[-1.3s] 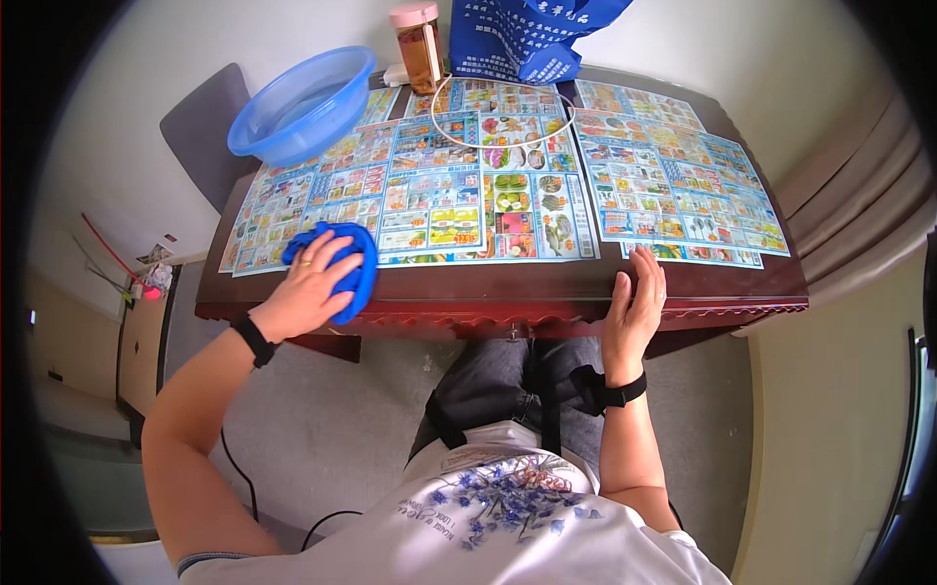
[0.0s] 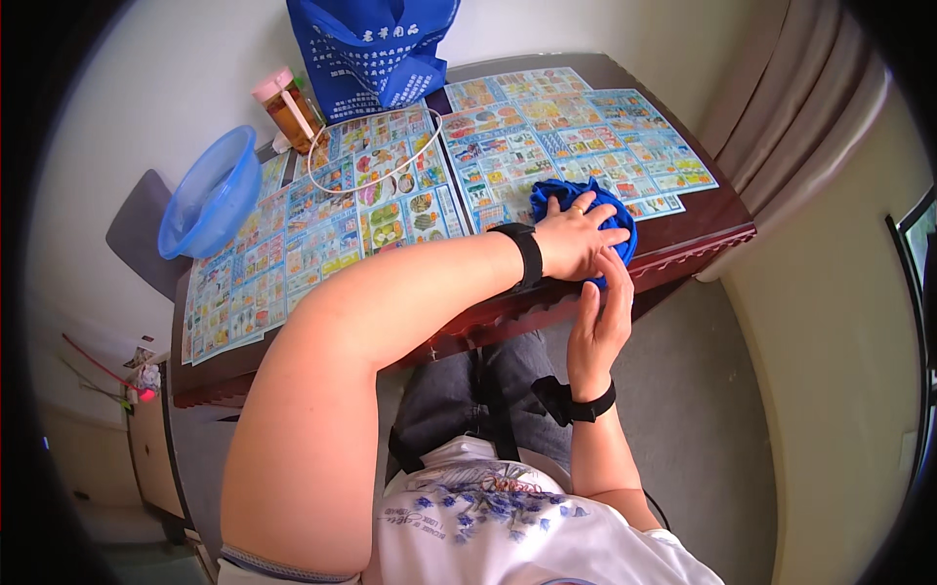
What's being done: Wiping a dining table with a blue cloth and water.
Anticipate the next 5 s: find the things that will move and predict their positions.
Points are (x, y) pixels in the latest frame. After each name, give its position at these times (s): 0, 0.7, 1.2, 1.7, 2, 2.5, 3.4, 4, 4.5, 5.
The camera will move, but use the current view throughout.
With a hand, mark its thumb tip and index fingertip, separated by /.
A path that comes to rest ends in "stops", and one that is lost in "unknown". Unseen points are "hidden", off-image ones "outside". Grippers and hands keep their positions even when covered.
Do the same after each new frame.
blue cloth: (586, 225) (383, 245) (282, 287) (312, 266) (401, 224) (533, 184) (365, 227) (290, 248) (387, 197) (518, 157)
white charging cable: (378, 180) (378, 180) (378, 180) (378, 180) (378, 180) (378, 180) (378, 180) (378, 180) (412, 161) (429, 152)
left hand: (607, 269)/(628, 235) (405, 274)/(417, 237) (306, 305)/(306, 270) (340, 286)/(343, 249) (429, 254)/(440, 217) (565, 215)/(578, 185) (388, 250)/(398, 218) (318, 259)/(316, 228) (420, 214)/(424, 182) (552, 180)/(556, 153)
right hand: (595, 282)/(607, 256) (508, 279)/(515, 249) (480, 278)/(489, 254) (476, 280)/(485, 257) (475, 283)/(490, 248) (474, 291)/(496, 247) (484, 286)/(497, 251) (486, 281)/(498, 250) (485, 283)/(496, 255) (477, 293)/(488, 261)

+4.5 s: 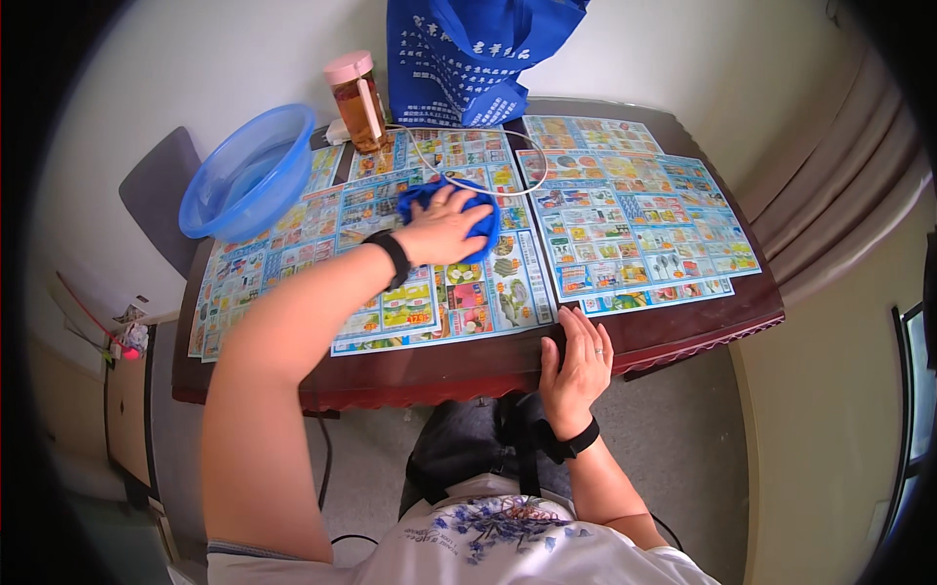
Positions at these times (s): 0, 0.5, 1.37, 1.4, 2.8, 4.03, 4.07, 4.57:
blue cloth: (451, 221) (588, 207) (433, 249) (419, 252) (542, 179) (356, 188) (357, 189) (484, 156)
white charging cable: (490, 192) (503, 183) (397, 218) (388, 222) (450, 184) (361, 161) (362, 162) (420, 153)
left hand: (485, 248)/(491, 212) (617, 238)/(623, 210) (452, 283)/(467, 249) (440, 286)/(455, 252) (578, 201)/(577, 176) (389, 196)/(385, 174) (390, 197)/(387, 175) (520, 171)/(515, 150)
right hand: (554, 338)/(571, 313) (544, 346)/(563, 317) (543, 343)/(554, 320) (538, 343)/(549, 320) (515, 353)/(528, 324) (521, 351)/(529, 325) (520, 351)/(529, 325) (515, 355)/(524, 330)

